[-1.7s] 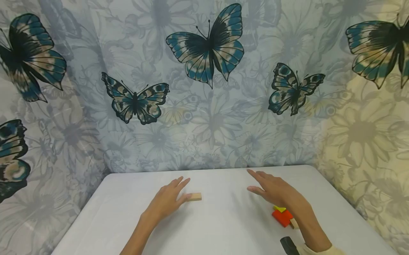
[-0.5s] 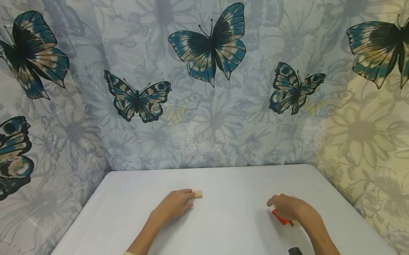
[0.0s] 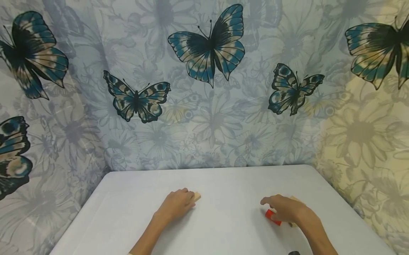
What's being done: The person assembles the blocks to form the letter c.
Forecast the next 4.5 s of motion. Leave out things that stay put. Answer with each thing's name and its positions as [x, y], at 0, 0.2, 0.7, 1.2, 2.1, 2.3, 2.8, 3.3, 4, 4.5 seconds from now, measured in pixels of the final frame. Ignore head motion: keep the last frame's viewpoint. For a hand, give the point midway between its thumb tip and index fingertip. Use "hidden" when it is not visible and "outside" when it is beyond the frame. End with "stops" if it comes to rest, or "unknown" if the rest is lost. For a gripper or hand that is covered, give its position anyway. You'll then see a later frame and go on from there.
long plain wooden block: [196, 197] [196, 197] [196, 197] [194, 194] [193, 207] [194, 209] [198, 216] [198, 218] [198, 220] [197, 222]
red block: [273, 217] [273, 217] [272, 216] [265, 209] [253, 197] [246, 196] [232, 195] [221, 199] [211, 205] [209, 206]
left hand: [199, 202] [199, 201] [199, 200] [194, 200] [193, 215] [195, 216] [201, 222] [202, 224] [203, 224] [204, 221]

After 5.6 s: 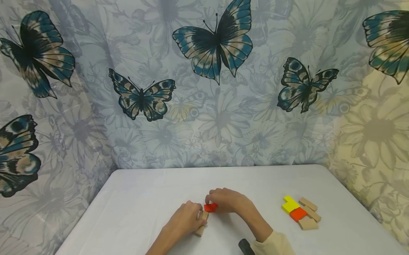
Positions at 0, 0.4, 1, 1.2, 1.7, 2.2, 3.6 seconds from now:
right hand: [217, 209] [217, 210] [217, 209] [218, 210] [220, 207] [248, 200] [298, 198]

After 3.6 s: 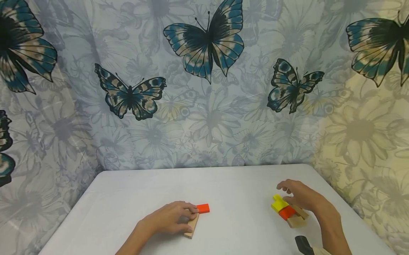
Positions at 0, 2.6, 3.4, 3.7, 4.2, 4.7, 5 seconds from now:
plain wooden block: hidden [294, 193] [283, 180] [279, 181] [274, 182] [264, 184] [257, 186]
right hand: [287, 196] [300, 194] [283, 180] [280, 184] [273, 183] [265, 182] [259, 186]

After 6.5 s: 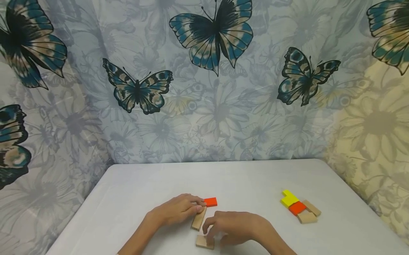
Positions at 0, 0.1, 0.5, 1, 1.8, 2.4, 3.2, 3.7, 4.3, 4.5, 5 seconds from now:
left hand: [208, 208] [208, 208] [208, 210] [207, 213] [207, 222] stops
right hand: [221, 250] [225, 251] [218, 254] outside outside [218, 254] [247, 201] [273, 186] [298, 190] [304, 195] [311, 206]

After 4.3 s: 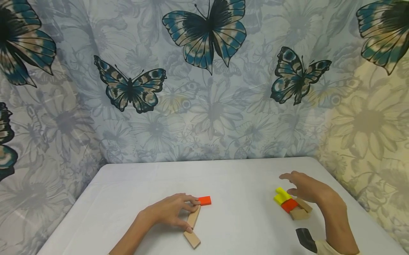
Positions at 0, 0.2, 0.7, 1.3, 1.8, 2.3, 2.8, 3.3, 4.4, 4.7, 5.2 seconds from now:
plain wooden block: [304, 205] [304, 205] [304, 205] [302, 203] [302, 201] [302, 201] [298, 188] [276, 179] [229, 193] [226, 200] [225, 200]
right hand: [291, 187] [296, 193] [303, 203] [303, 200] [305, 200] [304, 200] [304, 188] [281, 181] [235, 195] [231, 200] [238, 209]

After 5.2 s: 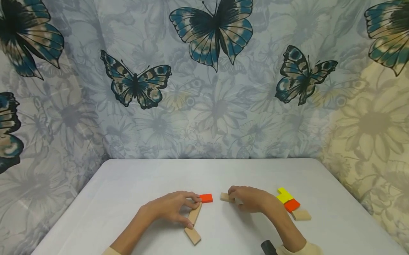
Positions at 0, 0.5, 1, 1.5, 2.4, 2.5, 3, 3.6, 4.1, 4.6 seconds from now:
plain wooden block: [228, 198] [221, 197] stops
right hand: [241, 207] [233, 208] [232, 208] [232, 209] [232, 210] [232, 209] [241, 200] [266, 184] [282, 183] [289, 189]

